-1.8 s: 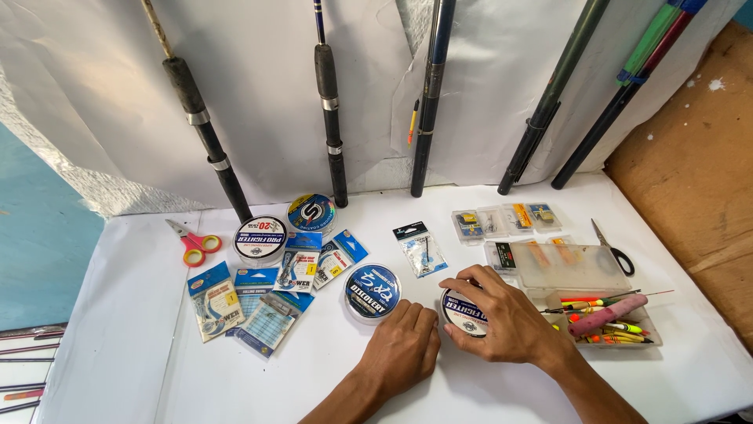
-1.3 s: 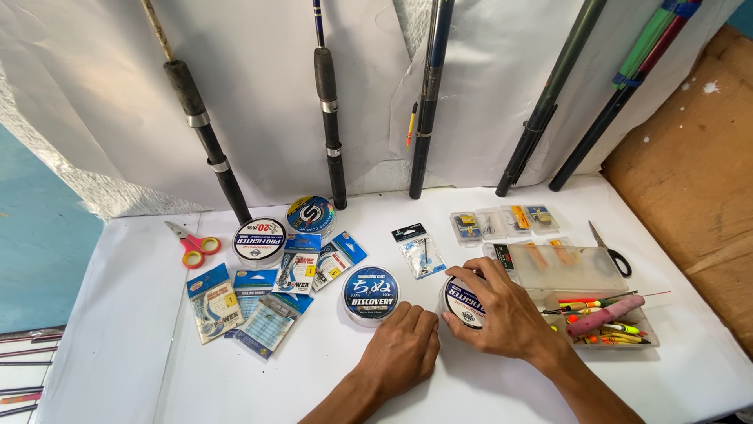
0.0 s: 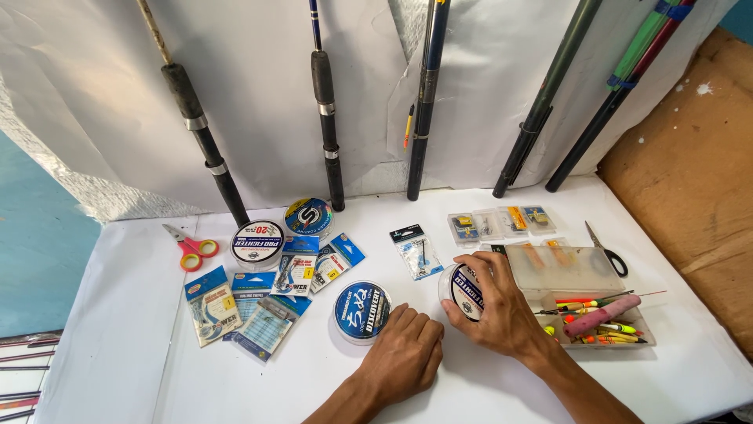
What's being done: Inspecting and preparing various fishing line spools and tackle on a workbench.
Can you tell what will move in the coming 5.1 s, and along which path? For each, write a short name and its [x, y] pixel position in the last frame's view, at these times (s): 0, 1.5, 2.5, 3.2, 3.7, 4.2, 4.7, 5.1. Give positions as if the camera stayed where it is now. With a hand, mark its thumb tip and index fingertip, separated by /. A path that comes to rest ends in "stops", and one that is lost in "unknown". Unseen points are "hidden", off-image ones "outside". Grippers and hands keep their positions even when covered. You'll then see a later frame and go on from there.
clear Pro Fighter line spool with white and navy label: [466, 292] [463, 286] [475, 280] [481, 277] [481, 282] [486, 305] [485, 322] [476, 319]
left hand: [440, 341]/[434, 340] [442, 335]/[444, 323] [444, 340]/[449, 314] [440, 339]/[450, 315] [422, 336]/[440, 320] stops
right hand: [446, 304]/[457, 260] [463, 287]/[476, 259] [490, 265]/[483, 251] [509, 250]/[462, 248] [502, 250]/[452, 256] [486, 265]/[445, 290] [474, 296]/[448, 315] [455, 328]/[442, 309]

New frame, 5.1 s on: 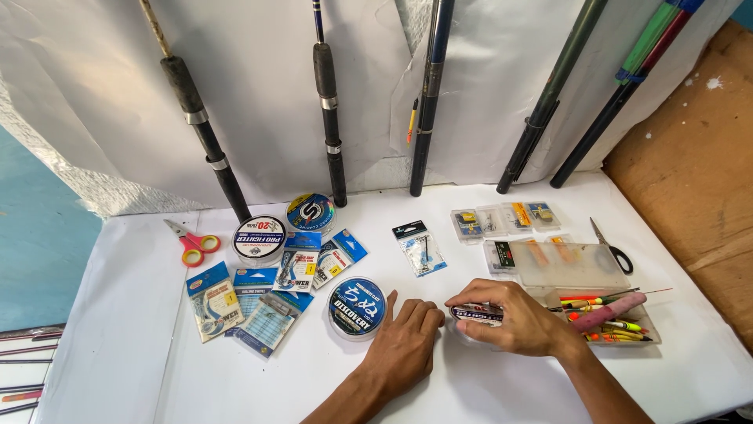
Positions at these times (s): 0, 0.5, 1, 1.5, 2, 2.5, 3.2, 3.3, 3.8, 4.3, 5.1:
clear Pro Fighter line spool with white and navy label: [480, 317] [476, 310] [472, 301] [470, 296] [468, 295] [467, 291] [464, 289] [464, 288] [465, 286] [465, 285] [466, 280]
blue Discovery line spool: [356, 307] [356, 307] [356, 307] [359, 307] [362, 312] [371, 314] [373, 318] stops
left hand: [424, 336]/[439, 321] [421, 335]/[437, 322] [422, 336]/[435, 323] [422, 338]/[438, 325] [426, 340]/[441, 328] [434, 344]/[448, 336] [435, 348]/[450, 337] [438, 346]/[451, 337] [434, 344]/[452, 333] [433, 338]/[450, 329] [459, 352]/[457, 314]
right hand: [459, 326]/[446, 307] [453, 325]/[447, 290] [450, 316]/[446, 276] [448, 309]/[449, 270] [445, 304]/[454, 265] [446, 301]/[458, 261] [449, 295]/[463, 259] [453, 293]/[464, 261] [469, 277]/[470, 255] [470, 270]/[469, 252] [475, 267]/[468, 248]

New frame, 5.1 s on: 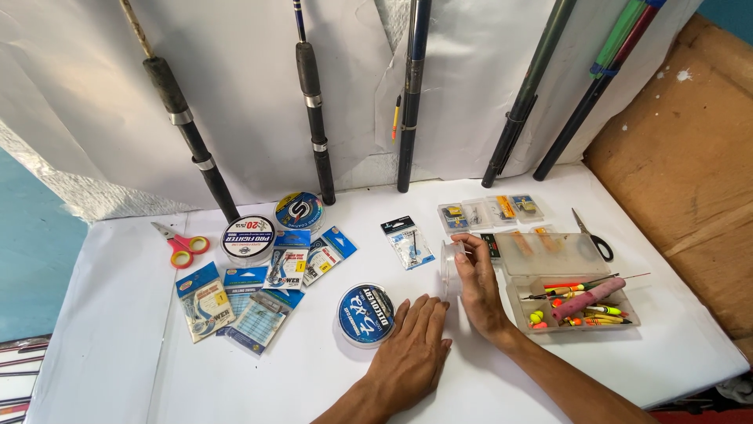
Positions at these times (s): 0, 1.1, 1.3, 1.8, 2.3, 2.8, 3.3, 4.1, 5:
clear Pro Fighter line spool with white and navy label: [453, 270] [463, 283] [470, 297] [477, 309] [482, 354] [467, 373] [460, 354] [449, 327] [439, 273]
blue Discovery line spool: [366, 314] [360, 305] [360, 305] [362, 306] [371, 341] [371, 367] [369, 365] [356, 332] [360, 292]
left hand: [447, 341]/[445, 304] [416, 336]/[440, 308] [417, 335]/[437, 305] [420, 337]/[440, 313] [458, 373]/[447, 357] [449, 371]/[443, 380] [424, 361]/[448, 364] [424, 342]/[423, 339] [428, 307]/[429, 302]
right hand: [461, 256]/[454, 239] [471, 243]/[435, 255] [467, 260]/[435, 275] [465, 284]/[440, 300] [468, 362]/[446, 352] [448, 386]/[435, 367] [443, 378]/[428, 358] [428, 341]/[424, 296] [427, 276]/[435, 243]

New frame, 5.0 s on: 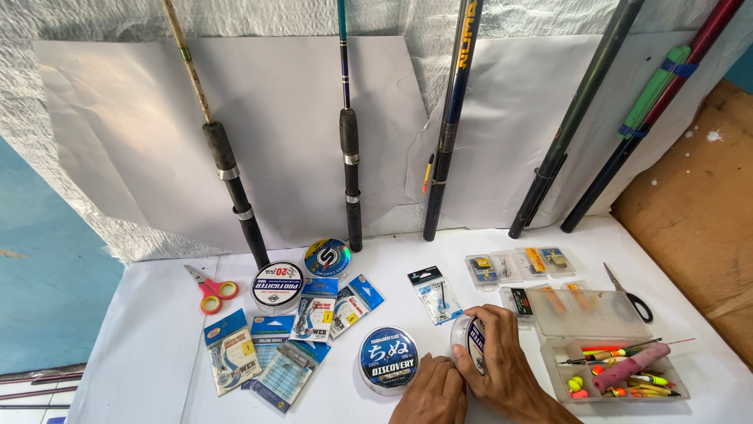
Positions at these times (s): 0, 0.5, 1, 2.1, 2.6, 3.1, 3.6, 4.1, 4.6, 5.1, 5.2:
clear Pro Fighter line spool with white and navy label: [471, 345] [470, 334] [472, 329] [474, 337] [485, 348] [510, 360] [520, 374] [508, 372] [496, 354] [485, 344] [483, 341]
left hand: [459, 380]/[460, 374] [461, 372]/[457, 374] [461, 376]/[464, 377] [461, 378]/[467, 378] [470, 387]/[468, 379] [467, 394]/[468, 389] [468, 397]/[467, 388] [469, 400]/[466, 386] [469, 399]/[466, 383] [464, 400]/[466, 380] [464, 401]/[465, 392]
right hand: [459, 348]/[466, 313] [460, 336]/[473, 308] [489, 317]/[475, 302] [490, 304]/[453, 304] [486, 306]/[458, 316] [496, 323]/[478, 340] [503, 347]/[481, 364] [485, 379]/[473, 366] [473, 371]/[464, 345] [463, 356]/[461, 319] [462, 349]/[463, 312]

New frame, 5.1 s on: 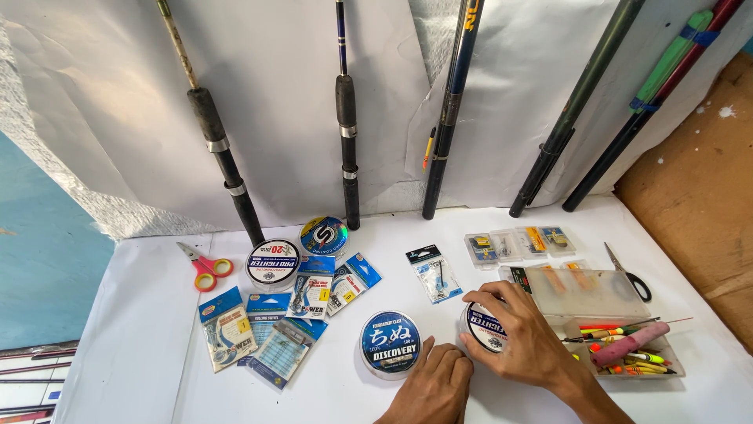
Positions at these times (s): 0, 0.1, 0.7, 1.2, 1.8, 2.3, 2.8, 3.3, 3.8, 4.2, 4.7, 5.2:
clear Pro Fighter line spool with white and navy label: [487, 326] [485, 323] [480, 320] [478, 324] [477, 327] [478, 325] [487, 319] [490, 323] [506, 337] [515, 349] [509, 358] [501, 349]
left hand: [464, 381]/[467, 362] [464, 383]/[465, 373] [467, 380]/[468, 377] [466, 378]/[470, 374] [467, 380]/[472, 371] [461, 371]/[476, 353] [469, 374]/[477, 353] [464, 375]/[477, 355] [466, 381]/[472, 365] [463, 383]/[472, 370] [464, 380]/[472, 369] [459, 376]/[467, 361]
right hand: [464, 337]/[463, 300] [463, 331]/[465, 294] [468, 321]/[477, 290] [474, 320]/[475, 298] [495, 308]/[476, 296] [497, 295]/[468, 296] [508, 289]/[471, 289] [495, 285]/[459, 296] [497, 293]/[463, 315] [504, 303]/[474, 337] [487, 352]/[471, 356] [475, 359]/[465, 343]

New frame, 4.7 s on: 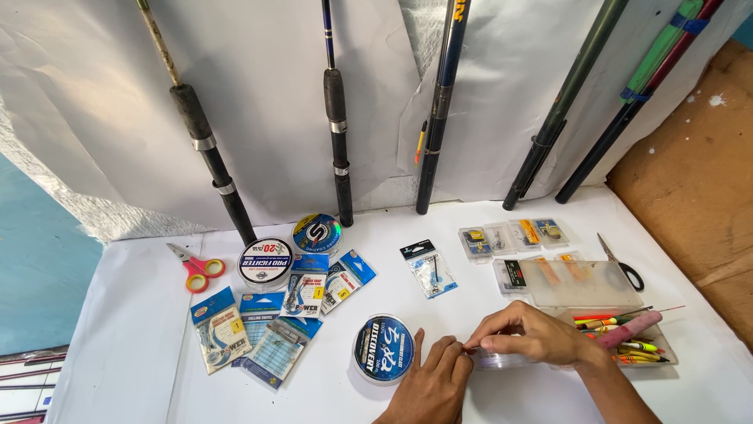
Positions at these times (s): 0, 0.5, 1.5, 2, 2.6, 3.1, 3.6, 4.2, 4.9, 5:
clear Pro Fighter line spool with white and navy label: [504, 352] [495, 342] [482, 325] [478, 320] [476, 320] [477, 323] [474, 324] [479, 328] [513, 346] [517, 349]
left hand: [459, 374]/[466, 363] [454, 371]/[462, 356] [449, 375]/[461, 346] [457, 381]/[464, 367] [462, 378]/[467, 375] [464, 378]/[467, 375] [460, 376]/[467, 374] [463, 380]/[475, 361] [463, 376]/[469, 367] [467, 384]/[472, 370]
right hand: [481, 346]/[465, 351] [470, 353]/[459, 338] [457, 336]/[455, 300] [456, 328]/[464, 289] [472, 318]/[473, 294] [483, 315]/[478, 292] [495, 297]/[470, 291] [489, 289]/[456, 296] [495, 310]/[470, 329] [497, 317]/[473, 340]

